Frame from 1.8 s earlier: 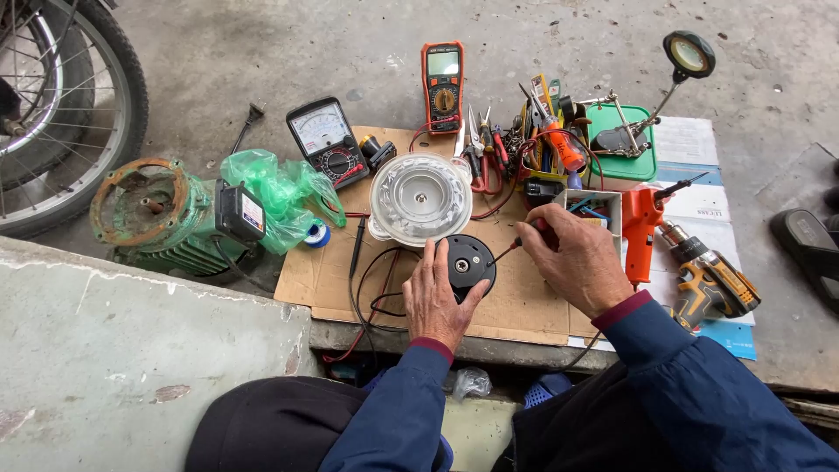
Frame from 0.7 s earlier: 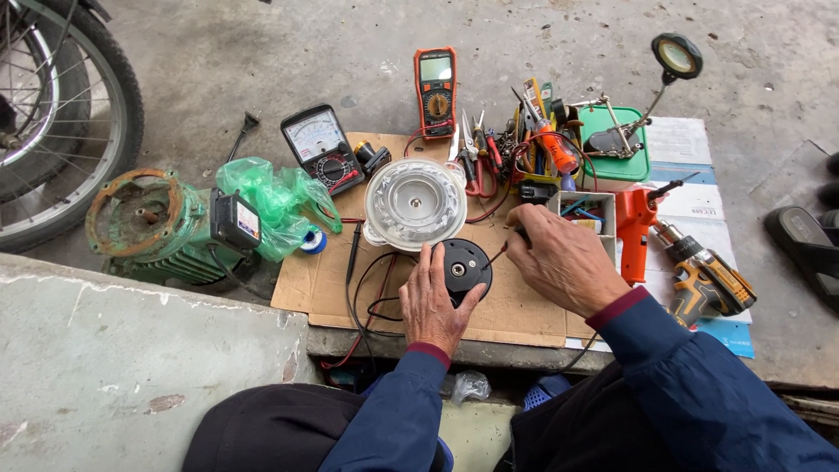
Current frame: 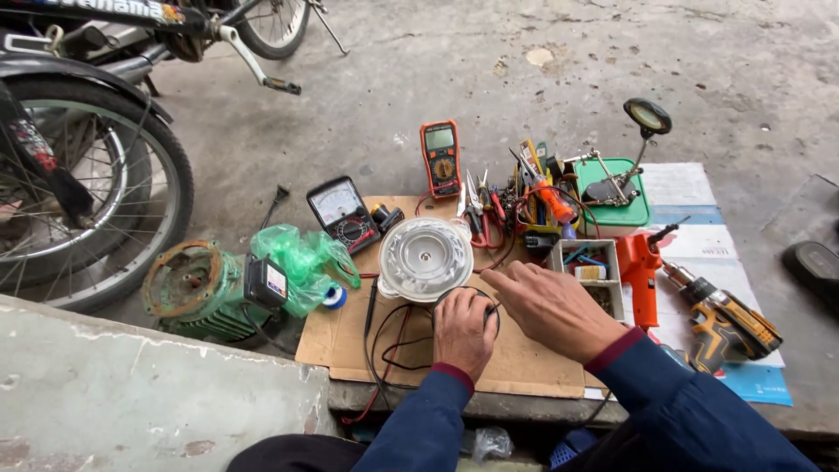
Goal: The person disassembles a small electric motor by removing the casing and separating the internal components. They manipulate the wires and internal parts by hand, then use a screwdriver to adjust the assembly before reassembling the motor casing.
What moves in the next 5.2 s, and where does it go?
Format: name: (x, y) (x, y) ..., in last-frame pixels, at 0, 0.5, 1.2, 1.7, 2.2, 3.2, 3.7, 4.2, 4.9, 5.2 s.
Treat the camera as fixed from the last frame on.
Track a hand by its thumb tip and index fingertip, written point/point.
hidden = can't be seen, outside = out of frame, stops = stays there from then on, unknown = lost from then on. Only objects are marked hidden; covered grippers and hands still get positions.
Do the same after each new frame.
screwdriver with black and red handle: (499, 304) (489, 306) (531, 280) (542, 310) (536, 306) (556, 338) stops
small motor assembly on round black base: (469, 315) (465, 313) (468, 314) (479, 328) (479, 328) (468, 323) (457, 336) (460, 347) (456, 336) (452, 335)
stainless steel casing with black rim: hidden hidden hidden hidden hidden hidden (492, 349) (512, 352) stops
left hand: (493, 318)/(489, 308) (497, 315)/(489, 310) (493, 313)/(485, 311) (496, 292)/(487, 294) (504, 262)/(501, 268) (492, 344)/(451, 300) (481, 346)/(437, 319) (473, 352)/(452, 334) (443, 337)/(434, 327) (424, 336)/(427, 329)
right hand: (505, 298)/(492, 284) (507, 296)/(481, 275) (524, 271)/(516, 262) (533, 347)/(535, 322) (521, 365)/(532, 333) (517, 376)/(524, 352) (517, 355)/(509, 357) (533, 334)/(519, 333) (553, 332)/(538, 335) (556, 331)/(540, 339)

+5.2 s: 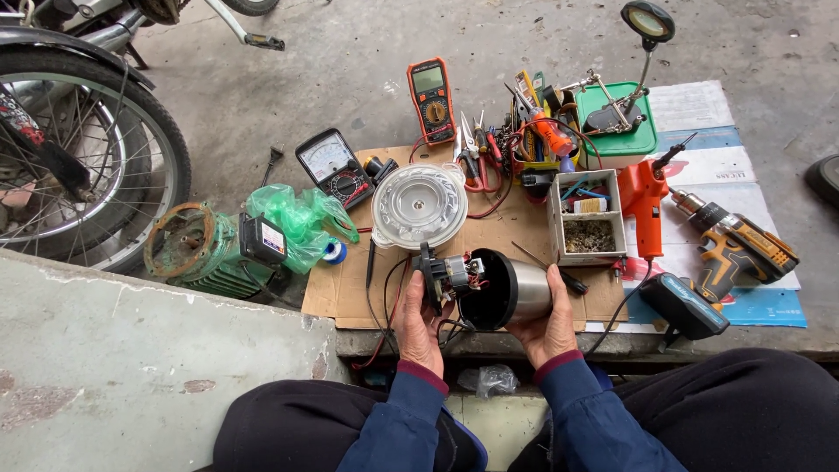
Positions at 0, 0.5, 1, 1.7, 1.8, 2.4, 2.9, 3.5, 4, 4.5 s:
small motor assembly on round black base: (446, 275) (436, 275) (425, 277) (426, 282) (425, 282) (425, 283) (425, 279) (428, 276) (431, 275) (424, 277)
left hand: (416, 276)/(421, 271) (397, 278)/(416, 275) (383, 287)/(425, 274) (389, 291)/(431, 281) (390, 291)/(433, 280) (385, 301)/(429, 290) (387, 289)/(421, 289) (394, 282)/(424, 296) (398, 287)/(428, 308) (411, 293)/(429, 305)
right hand: (550, 263)/(538, 275) (549, 264)/(531, 283) (545, 264)/(511, 280) (547, 268)/(514, 278) (547, 268)/(514, 276) (556, 268)/(527, 267) (559, 265)/(536, 276) (556, 269)/(534, 287) stops

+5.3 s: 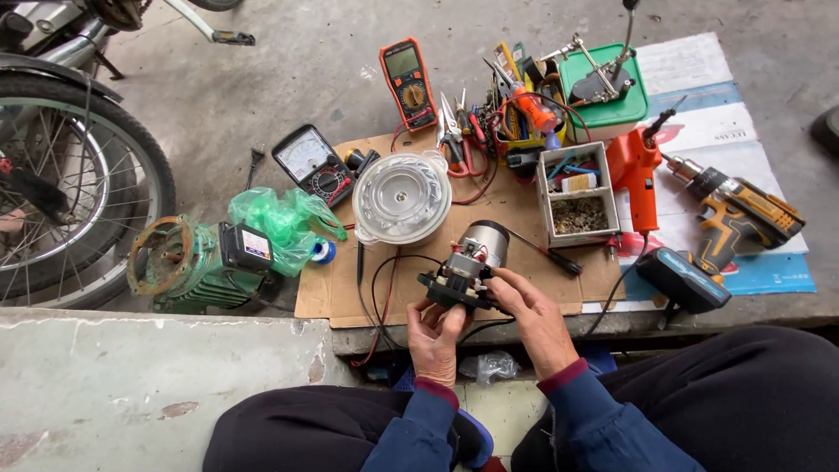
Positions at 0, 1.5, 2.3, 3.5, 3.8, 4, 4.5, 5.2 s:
small motor assembly on round black base: (459, 275) (463, 297) (465, 297) (472, 302) (469, 300) stops
left hand: (465, 310)/(438, 298) (482, 314)/(442, 287) (482, 321)/(452, 298) (497, 332)/(436, 294) (497, 329)/(438, 294) (486, 325)/(436, 296) (483, 322)/(434, 297) (494, 326)/(441, 298)
right hand: (493, 280)/(493, 265) (482, 297)/(477, 283) (484, 291)/(486, 290) (498, 297)/(490, 287) (476, 297)/(478, 281) (469, 305)/(475, 278) (467, 312)/(474, 279) (467, 313)/(475, 285)

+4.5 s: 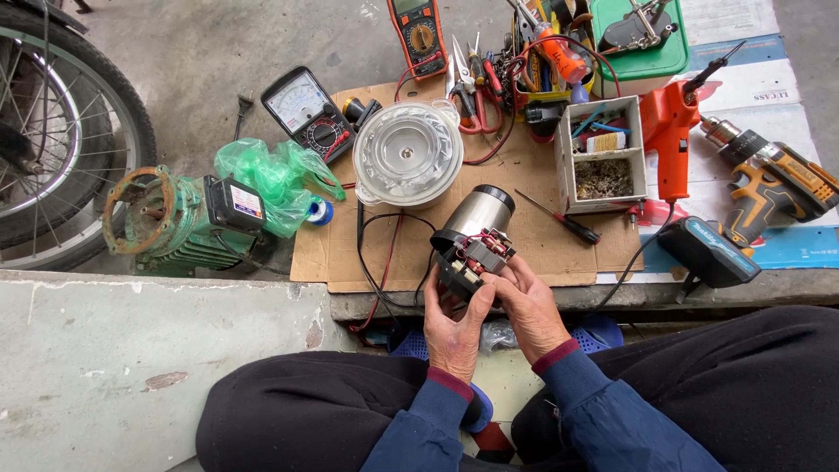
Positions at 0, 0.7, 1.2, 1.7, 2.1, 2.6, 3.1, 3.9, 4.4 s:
left hand: (497, 289)/(442, 261) (508, 293)/(450, 262) (482, 279)/(449, 261) (457, 272)/(450, 272) (451, 271)/(455, 272) (429, 270)/(459, 274) (422, 265)/(463, 283) (428, 264)/(476, 292) (453, 260)/(472, 277)
right hand: (479, 277)/(487, 242) (479, 279)/(487, 249) (475, 278)/(486, 249) (509, 263)/(492, 246) (509, 265)/(492, 248) (508, 265)/(489, 248) (510, 268)/(497, 253) (514, 265)/(507, 253) (502, 273)/(512, 233)

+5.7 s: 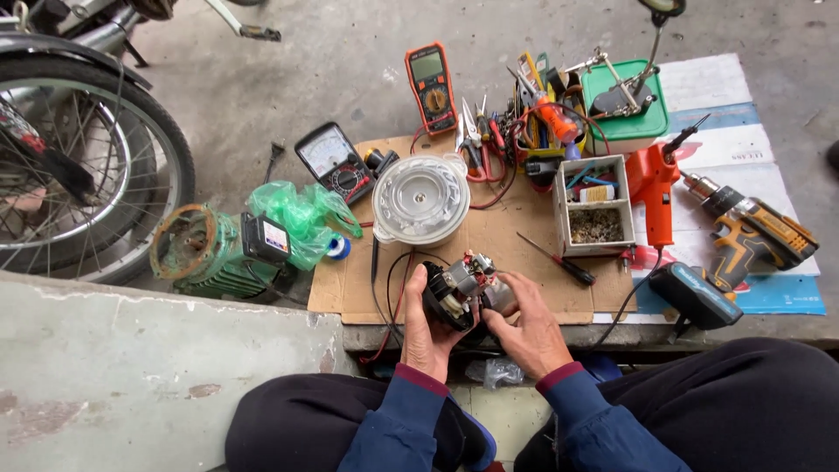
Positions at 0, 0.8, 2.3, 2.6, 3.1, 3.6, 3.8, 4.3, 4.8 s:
small motor assembly on round black base: (458, 286) (434, 270) (439, 252) (432, 255) (450, 265) (468, 299) (464, 308) (473, 310) (479, 305)
stainless steel casing with black rim: (497, 296) (479, 268) (493, 271) (491, 271) (496, 254) (482, 270) stops
left hand: (421, 263)/(446, 275) (405, 254)/(420, 254) (408, 247)/(417, 266) (393, 249)/(404, 249) (408, 264)/(426, 266) (432, 309)/(461, 303) (431, 321)/(457, 314) (449, 324)/(456, 310) (468, 322)/(459, 309)
right hand: (485, 314)/(497, 276) (491, 286)/(498, 258) (525, 281)/(525, 262) (524, 278)/(523, 261) (531, 263)/(531, 245) (510, 310)/(505, 298) (503, 322)/(497, 308) (520, 319)/(504, 312) (520, 325)/(531, 304)

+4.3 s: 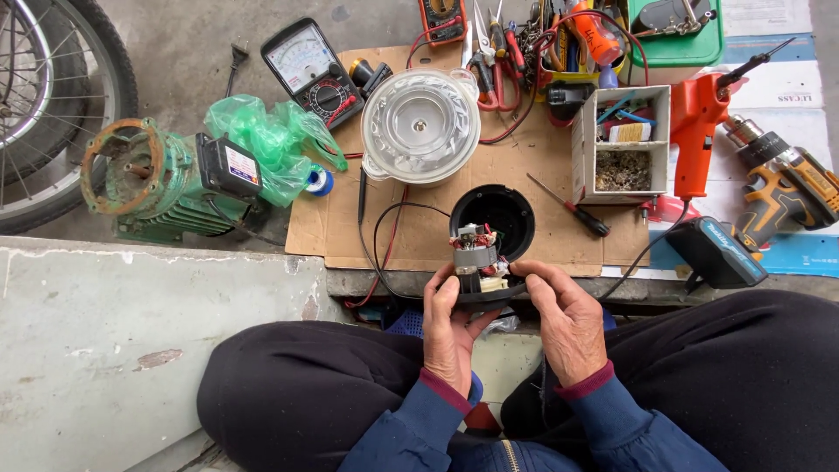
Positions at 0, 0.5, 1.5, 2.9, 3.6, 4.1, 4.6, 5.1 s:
small motor assembly on round black base: (478, 266) (487, 261) (521, 265) (513, 270) (511, 270) (513, 269) (512, 274) (510, 276)
left hand: (452, 283)/(457, 264) (475, 283)/(461, 264) (468, 284)/(458, 267) (497, 269)/(484, 242) (494, 272)/(475, 238) (491, 269)/(477, 240) (483, 268)/(480, 250) (478, 266)/(476, 256)
right hand: (533, 279)/(514, 270) (534, 287)/(546, 261) (534, 282)/(513, 273) (550, 277)/(512, 269) (549, 276)/(511, 267) (546, 277)/(509, 270) (519, 288)/(516, 288) (513, 289)/(510, 279)

